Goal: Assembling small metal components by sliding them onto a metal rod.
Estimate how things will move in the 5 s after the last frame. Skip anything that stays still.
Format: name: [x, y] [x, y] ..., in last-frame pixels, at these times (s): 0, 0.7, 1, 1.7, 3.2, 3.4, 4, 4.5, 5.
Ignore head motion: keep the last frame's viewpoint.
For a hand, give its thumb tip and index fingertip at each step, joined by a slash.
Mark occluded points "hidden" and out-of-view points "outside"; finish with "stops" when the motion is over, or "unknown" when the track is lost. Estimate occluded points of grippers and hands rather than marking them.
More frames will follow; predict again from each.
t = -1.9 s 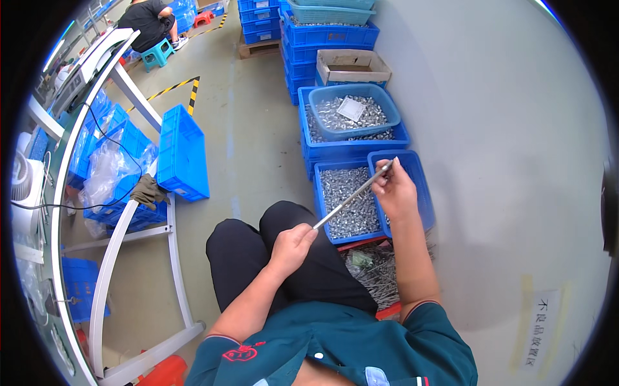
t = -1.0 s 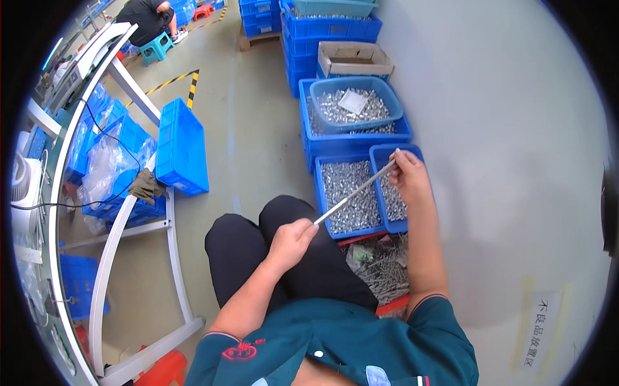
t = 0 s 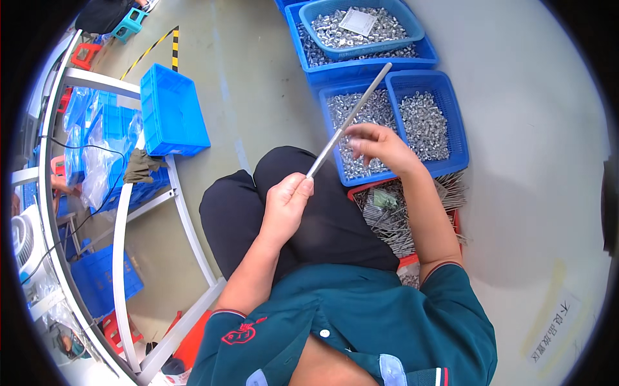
handful of small silver metal components: hidden hidden hidden [376, 139] [395, 104] [396, 104] [381, 125] [398, 105] [406, 102]
right hand: [354, 150]/[348, 139] [357, 164]/[349, 155] [354, 154]/[352, 151] [381, 129]/[373, 126] [398, 75]/[382, 71] [400, 75]/[388, 71] [376, 109]/[364, 108] [407, 77]/[393, 82] [398, 70]/[393, 75]

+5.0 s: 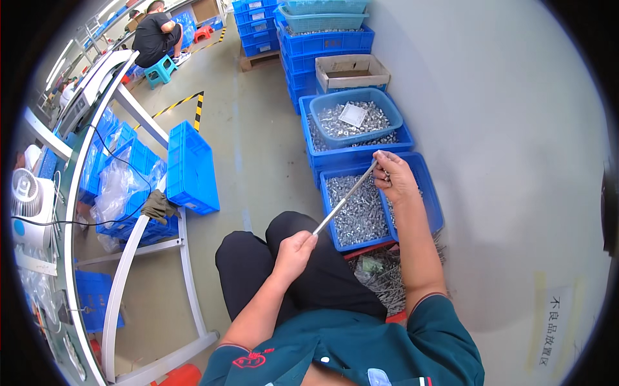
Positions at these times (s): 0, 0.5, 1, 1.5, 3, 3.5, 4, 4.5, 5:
handful of small silver metal components: [385, 175] [372, 185] [365, 201] [378, 184] [377, 189] [384, 182] [393, 172] [395, 171] [369, 205]
right hand: [379, 152]/[376, 156] [361, 164]/[358, 169] [365, 183]/[353, 189] [381, 165]/[372, 172] [374, 173]/[367, 181] [382, 162]/[377, 167] [381, 156]/[383, 157] [383, 155]/[382, 157] [353, 191]/[348, 191]

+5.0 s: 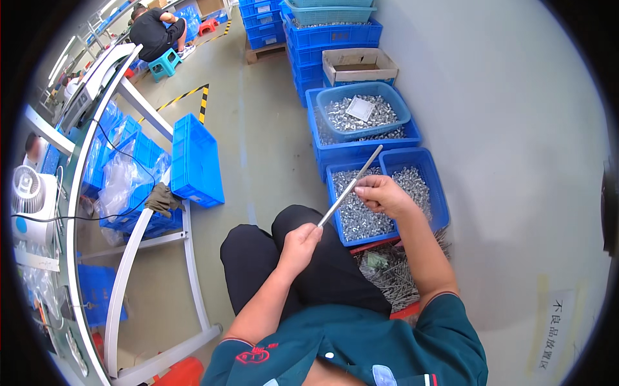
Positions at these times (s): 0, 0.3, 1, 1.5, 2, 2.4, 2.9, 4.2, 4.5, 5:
handful of small silver metal components: [376, 201] [384, 185] [400, 167] [388, 181] [379, 198] [396, 173] [393, 171] [387, 183] [398, 171] [400, 169]
right hand: [361, 186]/[355, 186] [381, 174]/[372, 174] [390, 149]/[388, 152] [377, 161]/[378, 165] [375, 186]/[368, 186] [400, 151]/[391, 157] [389, 150]/[380, 153] [387, 165]/[380, 170] [399, 148]/[390, 151] [392, 148]/[386, 153]

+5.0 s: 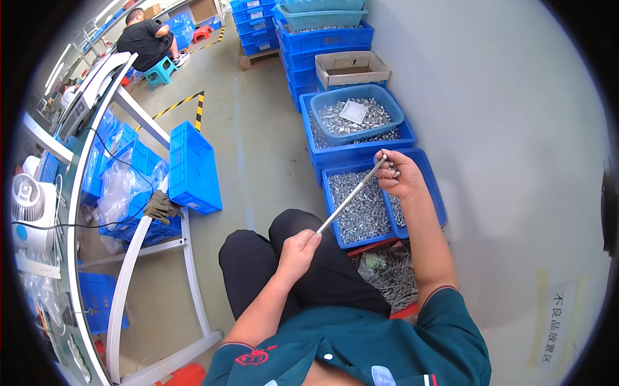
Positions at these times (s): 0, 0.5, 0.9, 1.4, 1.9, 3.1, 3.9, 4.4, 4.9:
metal rod: [349, 197] [342, 192] [343, 193] [350, 197] [343, 192] [350, 198] [343, 193] [338, 189] [349, 199]
handful of small silver metal components: [394, 171] [368, 198] [381, 188] [390, 170] [371, 189] [389, 172] [370, 190] [367, 208] [389, 179]
right hand: [385, 150]/[380, 155] [361, 181]/[352, 186] [380, 168]/[373, 174] [391, 144]/[382, 156] [366, 166]/[355, 176] [387, 148]/[379, 157] [363, 171]/[355, 178] [363, 194]/[358, 196] [392, 153]/[383, 164]

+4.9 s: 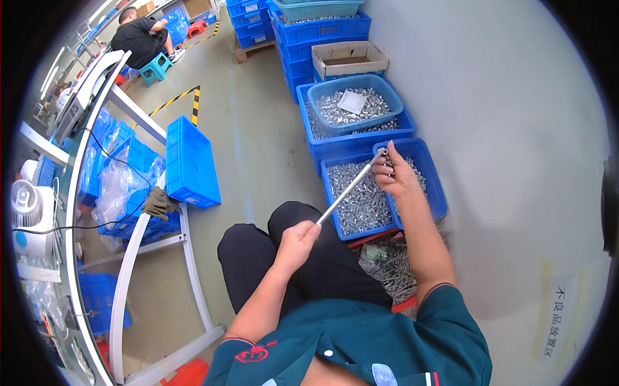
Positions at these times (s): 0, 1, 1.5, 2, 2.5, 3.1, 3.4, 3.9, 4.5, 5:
handful of small silver metal components: [389, 168] [377, 177] [390, 169] [393, 161] [394, 160] [373, 187] [388, 172] [389, 162] [387, 179] [385, 161]
right hand: [392, 142]/[382, 153] [373, 158]/[364, 165] [390, 148]/[378, 152] [393, 142]/[385, 145] [388, 141]/[382, 145] [368, 171]/[364, 175] [386, 149]/[379, 158] [384, 137]/[378, 144] [379, 160]/[374, 162] [386, 138]/[377, 142]

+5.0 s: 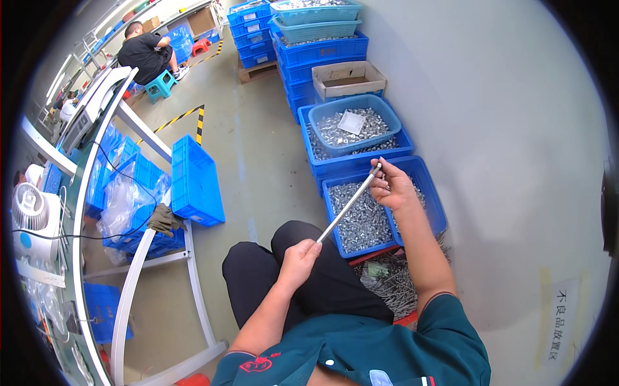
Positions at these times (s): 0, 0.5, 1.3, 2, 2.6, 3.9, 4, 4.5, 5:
metal rod: [347, 206] [347, 206] [369, 202] [363, 237] [336, 217] [341, 218] [342, 219] [343, 201] [335, 208]
handful of small silver metal components: [383, 180] [382, 182] [360, 249] [397, 215] [374, 218] [381, 192] [381, 196] [355, 220] [377, 197]
left hand: [318, 245]/[317, 254] [317, 246]/[315, 253] [348, 222]/[348, 240] [335, 270]/[333, 282] [315, 255]/[315, 265] [312, 256]/[312, 266] [313, 256]/[312, 266] [318, 243]/[318, 255] [312, 250]/[312, 263]
right hand: [383, 158]/[375, 163] [381, 162]/[375, 164] [355, 232]/[351, 238] [395, 202]/[393, 203] [371, 207]/[366, 203] [383, 171]/[369, 182] [379, 170]/[367, 183] [344, 212]/[337, 215] [376, 178]/[370, 186]

